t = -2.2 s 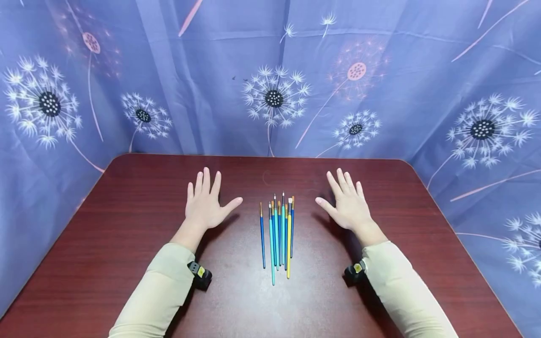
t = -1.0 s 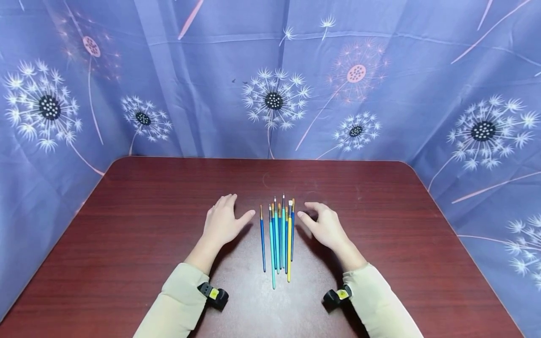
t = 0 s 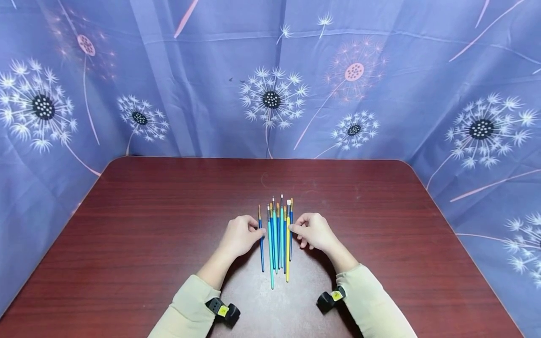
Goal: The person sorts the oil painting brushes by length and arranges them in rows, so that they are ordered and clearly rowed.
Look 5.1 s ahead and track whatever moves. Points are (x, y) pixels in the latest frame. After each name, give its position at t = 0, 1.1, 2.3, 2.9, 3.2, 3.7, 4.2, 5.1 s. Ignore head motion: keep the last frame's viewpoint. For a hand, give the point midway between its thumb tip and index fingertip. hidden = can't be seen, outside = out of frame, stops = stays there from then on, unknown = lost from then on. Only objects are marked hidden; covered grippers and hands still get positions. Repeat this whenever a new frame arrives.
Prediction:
thin blue paintbrush: (261, 238) (259, 236) (250, 214) (242, 207) (236, 202) (229, 198) (223, 195) (214, 183)
left hand: (264, 229) (264, 235) (251, 217) (243, 209) (236, 204) (228, 201) (223, 198) (214, 186)

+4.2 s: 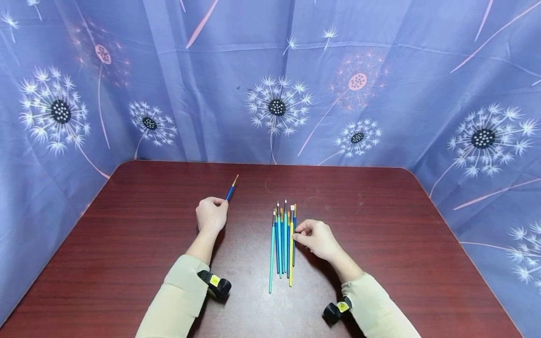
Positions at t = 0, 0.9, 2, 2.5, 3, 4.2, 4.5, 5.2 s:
thin blue paintbrush: (228, 198) (220, 186) stops
left hand: (228, 202) (219, 190) (224, 188) (225, 185) (225, 183) (275, 209) (278, 210) (274, 208)

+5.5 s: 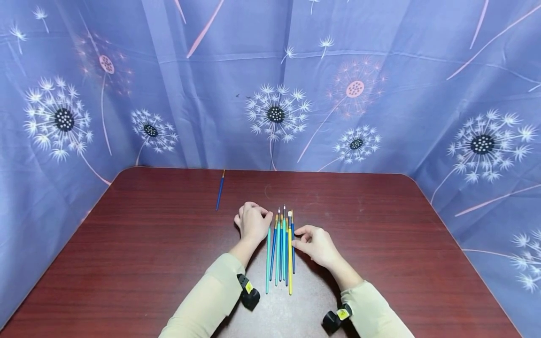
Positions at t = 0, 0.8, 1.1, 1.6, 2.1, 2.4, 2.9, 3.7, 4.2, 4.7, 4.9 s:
long teal paintbrush with white bristles: (269, 252) (268, 214) (264, 207) (245, 241) (234, 240) (230, 238) (222, 236) (210, 238) stops
left hand: (274, 214) (271, 216) (267, 209) (257, 205) (243, 204) (236, 204) (226, 203) (215, 205) stops

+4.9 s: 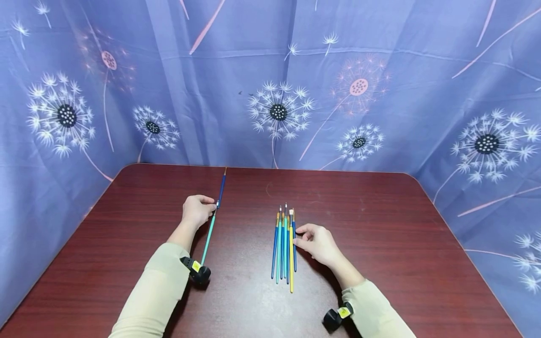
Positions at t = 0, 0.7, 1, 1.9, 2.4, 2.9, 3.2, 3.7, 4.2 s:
left hand: (218, 204) (220, 201) (227, 201) (251, 204) (266, 208) (280, 212) (282, 214) (282, 216) (279, 211)

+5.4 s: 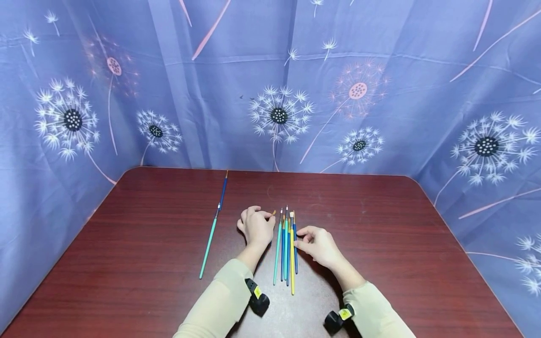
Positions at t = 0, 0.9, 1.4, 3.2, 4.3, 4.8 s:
blue paintbrush with orange bristles: (272, 217) (266, 207) (254, 230) (247, 212) (219, 195) (211, 193)
left hand: (276, 217) (269, 206) (267, 205) (254, 195) (225, 186) (214, 184)

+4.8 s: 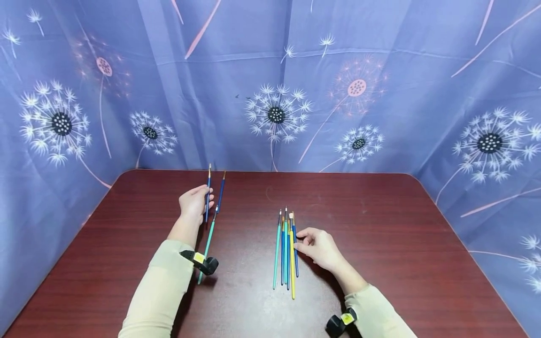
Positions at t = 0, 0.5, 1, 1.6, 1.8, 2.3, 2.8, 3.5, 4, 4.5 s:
left hand: (211, 186) (213, 187) (216, 189) (218, 187) (219, 187) (218, 187) (220, 188) (237, 190) (253, 197) (270, 208)

